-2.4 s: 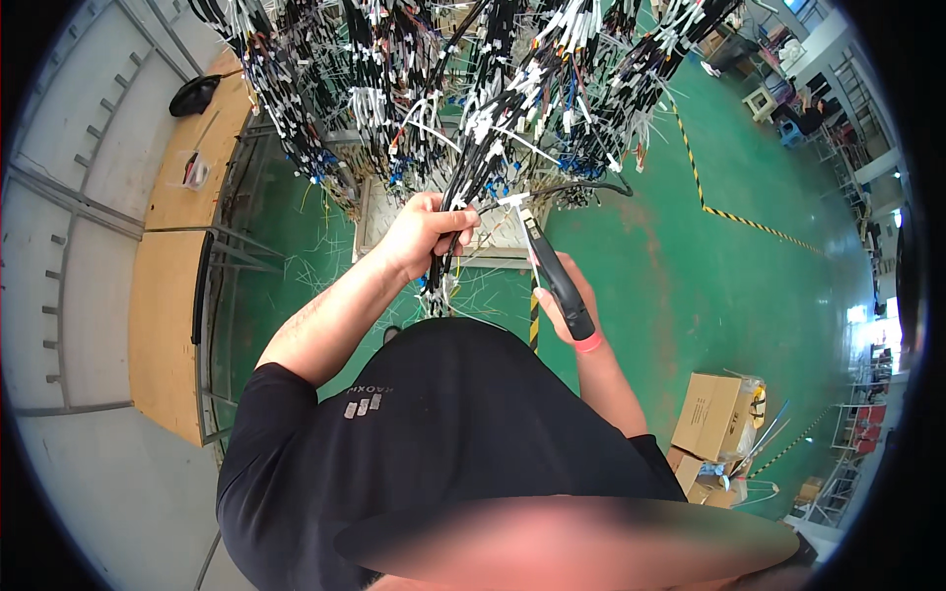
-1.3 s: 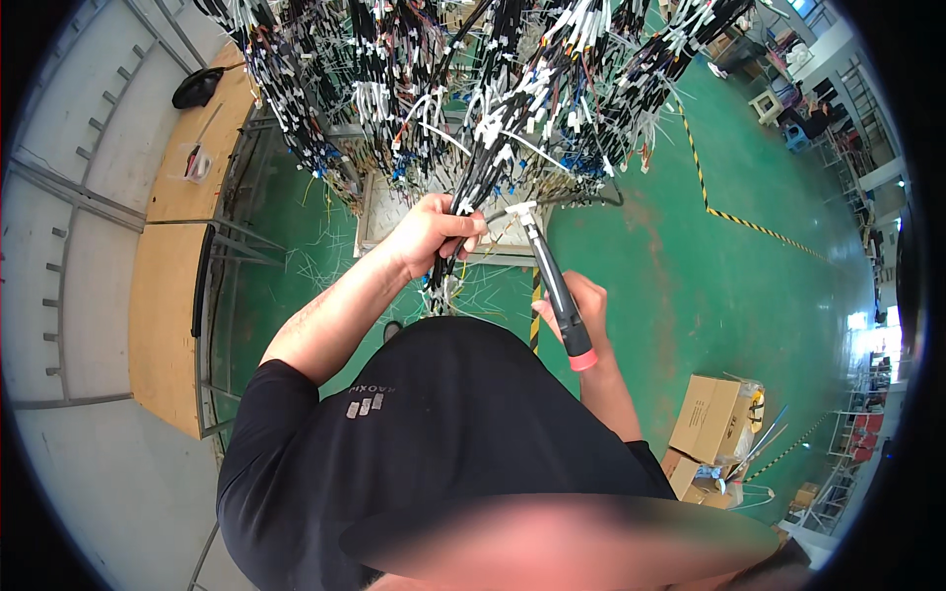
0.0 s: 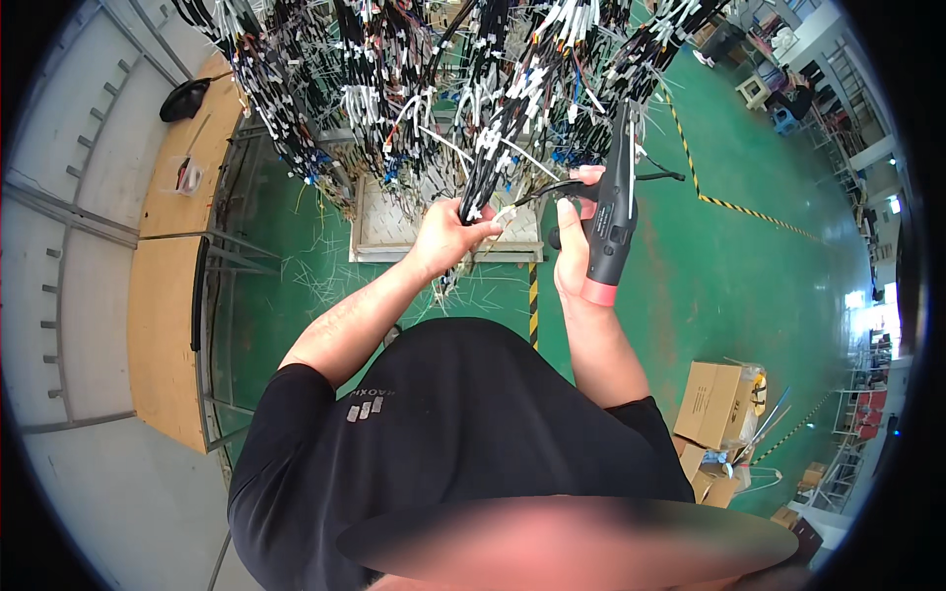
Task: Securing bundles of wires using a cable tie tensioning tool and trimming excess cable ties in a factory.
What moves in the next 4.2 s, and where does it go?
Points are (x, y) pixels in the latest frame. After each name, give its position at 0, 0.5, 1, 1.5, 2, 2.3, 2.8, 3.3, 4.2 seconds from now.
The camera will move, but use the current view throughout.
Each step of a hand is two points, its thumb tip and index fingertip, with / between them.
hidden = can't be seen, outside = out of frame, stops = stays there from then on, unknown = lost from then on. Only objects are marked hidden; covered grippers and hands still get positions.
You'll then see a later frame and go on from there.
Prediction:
black cable tie gun with red end: (610, 219) (546, 277) (527, 270) (563, 276) (561, 280) (553, 288) (549, 288) (549, 289) (681, 200)
bundle of black wires with white labels: (492, 155) (478, 150) (480, 154) (477, 152) (478, 154) (482, 152) (482, 154) (485, 152) (455, 149)
left hand: (496, 229)/(488, 223) (465, 209)/(463, 212) (479, 219)/(494, 216) (472, 211)/(471, 216) (474, 211)/(477, 212) (480, 214)/(476, 220) (480, 216)/(479, 218) (483, 216)/(479, 219) (448, 213)/(455, 207)
right hand: (561, 203)/(586, 175) (561, 263)/(557, 244) (548, 255)/(539, 235) (540, 284)/(538, 252) (535, 284)/(533, 254) (532, 283)/(539, 263) (521, 280)/(544, 265) (535, 284)/(548, 270) (635, 202)/(641, 173)

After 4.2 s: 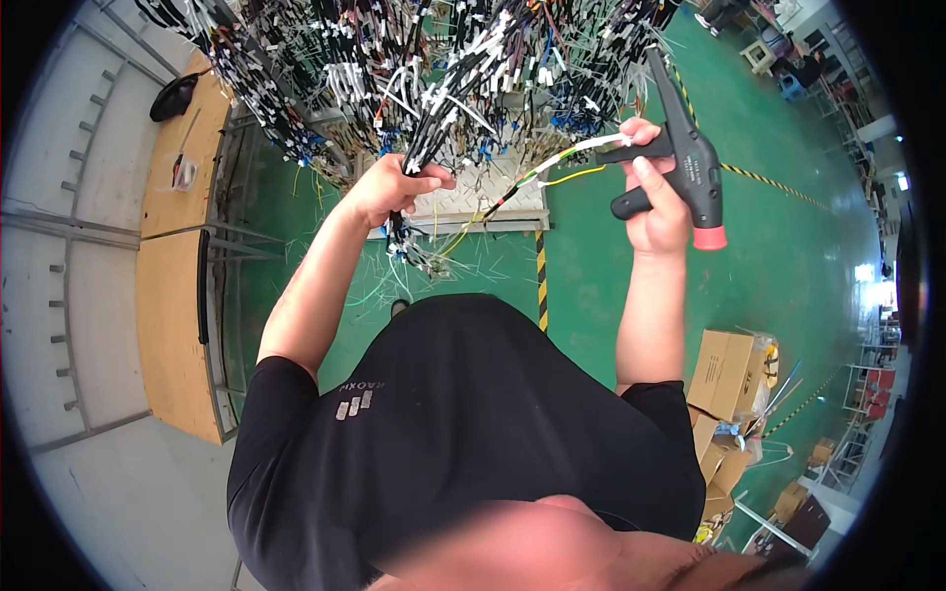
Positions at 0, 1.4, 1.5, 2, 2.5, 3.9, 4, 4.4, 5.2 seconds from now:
black cable tie gun with red end: (687, 163) (562, 188) (569, 197) (541, 198) (562, 224) (479, 199) (491, 185) (535, 208) (548, 220)
bundle of black wires with white labels: (438, 118) (470, 106) (469, 105) (450, 99) (405, 84) (415, 119) (415, 118) (428, 129) (444, 124)
left hand: (438, 186)/(446, 178) (446, 179)/(455, 177) (446, 180)/(453, 171) (425, 171)/(428, 157) (373, 142)/(379, 134) (405, 220)/(413, 198) (411, 218)/(414, 203) (431, 208)/(427, 202) (433, 195)/(432, 196)
right hand: (636, 165)/(642, 133) (528, 209)/(528, 180) (534, 211)/(541, 183) (500, 212)/(504, 186) (526, 234)/(530, 216) (457, 221)/(443, 186) (466, 207)/(453, 174) (511, 225)/(503, 192) (521, 229)/(514, 202)

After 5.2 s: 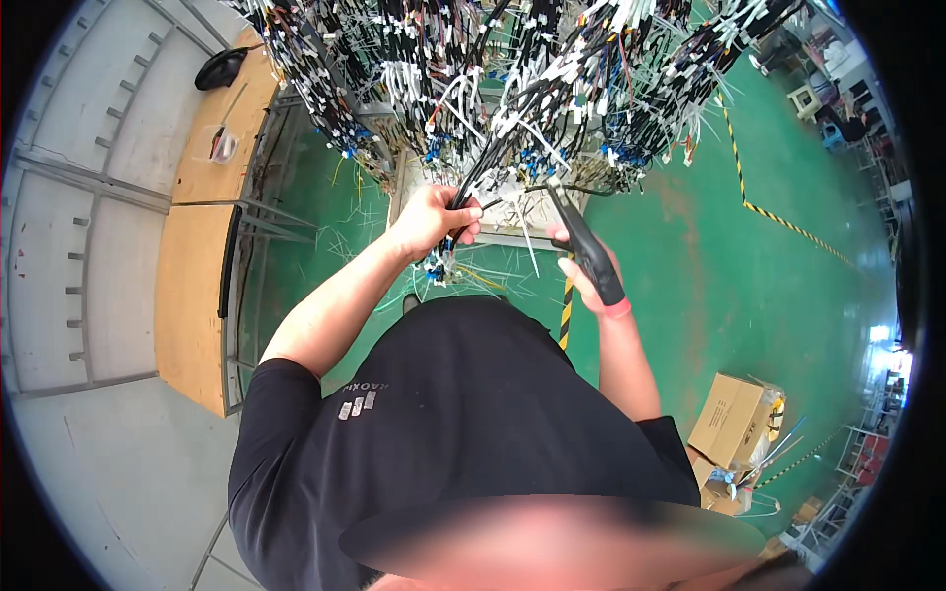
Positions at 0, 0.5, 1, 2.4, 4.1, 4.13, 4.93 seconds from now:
black cable tie gun with red end: (590, 256) (567, 284) (564, 283) (602, 255) (586, 272) (584, 274) (648, 224)
bundle of black wires with white labels: (498, 142) (505, 143) (512, 147) (501, 132) (509, 128) (509, 131) (487, 125)
left hand: (478, 213)/(477, 213) (487, 215)/(483, 216) (497, 225)/(492, 224) (482, 204)/(477, 206) (490, 196)/(492, 196) (489, 195)/(492, 195) (471, 191)/(474, 195)
right hand: (562, 261)/(559, 233) (541, 290)/(539, 263) (537, 289)/(549, 283) (616, 249)/(616, 232) (569, 274)/(584, 250) (569, 274)/(582, 249) (608, 232)/(618, 212)

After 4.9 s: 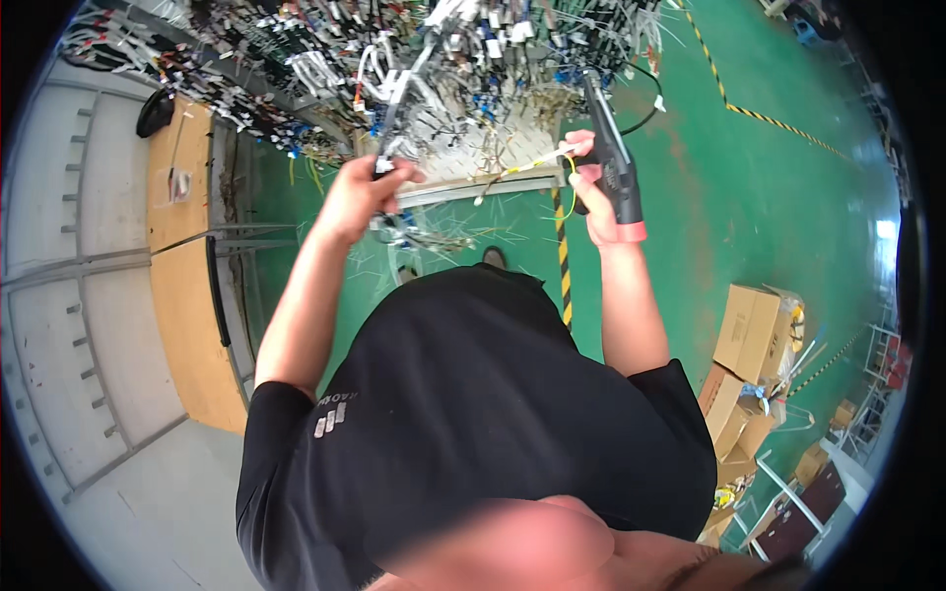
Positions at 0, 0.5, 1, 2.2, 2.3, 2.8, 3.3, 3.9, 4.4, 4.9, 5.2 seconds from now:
black cable tie gun with red end: (615, 163) (637, 196) (501, 131) (586, 204) (579, 203) (530, 208) (490, 227) (519, 222) (508, 240) (513, 244) (531, 223)
bundle of black wires with white labels: (402, 96) (384, 96) (383, 111) (421, 114) (427, 111) (421, 95) (416, 110) (414, 101) stops
left hand: (407, 170)/(411, 173) (374, 172)/(377, 176) (394, 178)/(396, 183) (416, 201)/(421, 189) (430, 206)/(434, 184) (415, 171)/(415, 173) (411, 199)/(433, 182) (407, 182)/(406, 188) (406, 182)/(404, 192) (414, 195)/(405, 203) (416, 194)/(409, 195)
right hand: (569, 179)/(577, 155) (609, 198)/(617, 176) (499, 143)/(501, 111) (541, 225)/(543, 190) (530, 223)/(534, 184) (507, 208)/(504, 182) (503, 211)/(494, 190) (507, 230)/(491, 201) (495, 238)/(482, 211) (490, 250)/(504, 234) (489, 261)/(495, 225)

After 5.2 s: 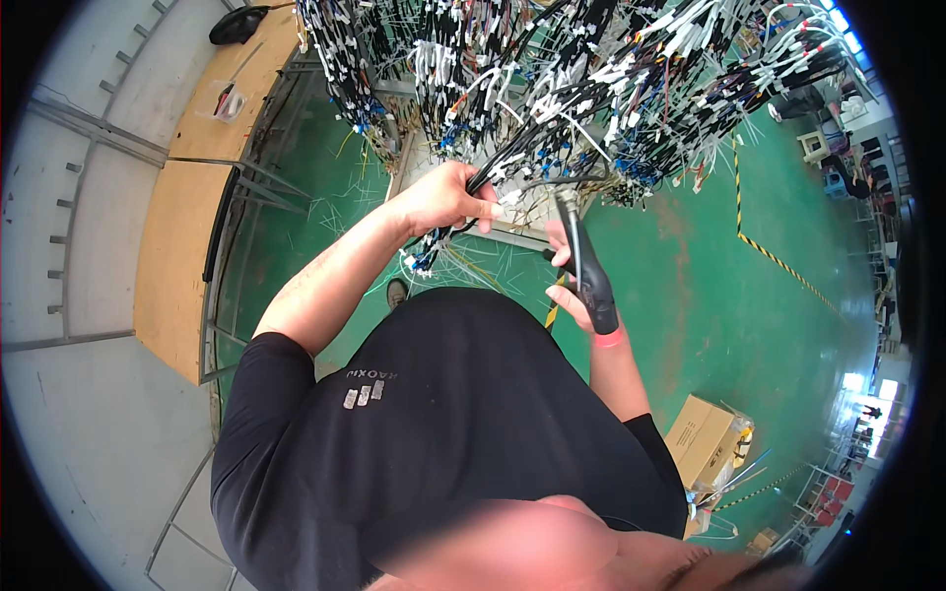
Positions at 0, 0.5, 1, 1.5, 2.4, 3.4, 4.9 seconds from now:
black cable tie gun with red end: (588, 272) (667, 228) (712, 228) (589, 267) (594, 279) (577, 287) (602, 257)
bundle of black wires with white labels: (525, 136) (504, 125) (551, 146) (545, 138) (547, 150) (544, 154) (541, 146)
left hand: (498, 212)/(490, 211) (471, 207)/(477, 193) (518, 228)/(519, 228) (506, 205)/(489, 217) (508, 211)/(488, 206) (505, 220)/(496, 215) (508, 217)/(502, 210)
right hand: (545, 291)/(556, 264) (612, 216)/(632, 195) (663, 212)/(685, 184) (601, 264)/(603, 244) (571, 294)/(565, 261) (551, 289)/(572, 289) (573, 268)/(577, 238)

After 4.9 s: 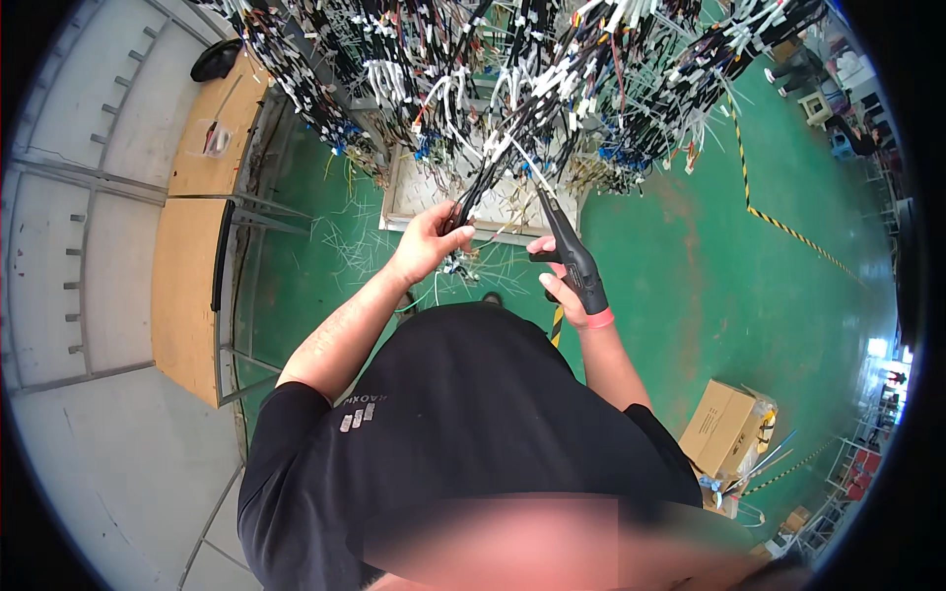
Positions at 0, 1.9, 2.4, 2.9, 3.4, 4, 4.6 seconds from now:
black cable tie gun with red end: (575, 263) (538, 271) (527, 286) (528, 288) (547, 284) (550, 276) (625, 234)
bundle of black wires with white labels: (501, 152) (487, 147) (497, 149) (493, 152) (475, 136) (500, 145) (525, 141)
left hand: (473, 230)/(469, 223) (439, 197)/(466, 199) (442, 238)/(471, 220) (434, 236)/(465, 206) (449, 219)/(457, 201) (482, 228)/(486, 213) (490, 187)/(522, 191)
right hand: (543, 277)/(546, 246) (513, 288)/(502, 256) (505, 291)/(501, 260) (498, 294)/(518, 279) (526, 294)/(524, 266) (546, 269)/(556, 245) (587, 256)/(594, 211)

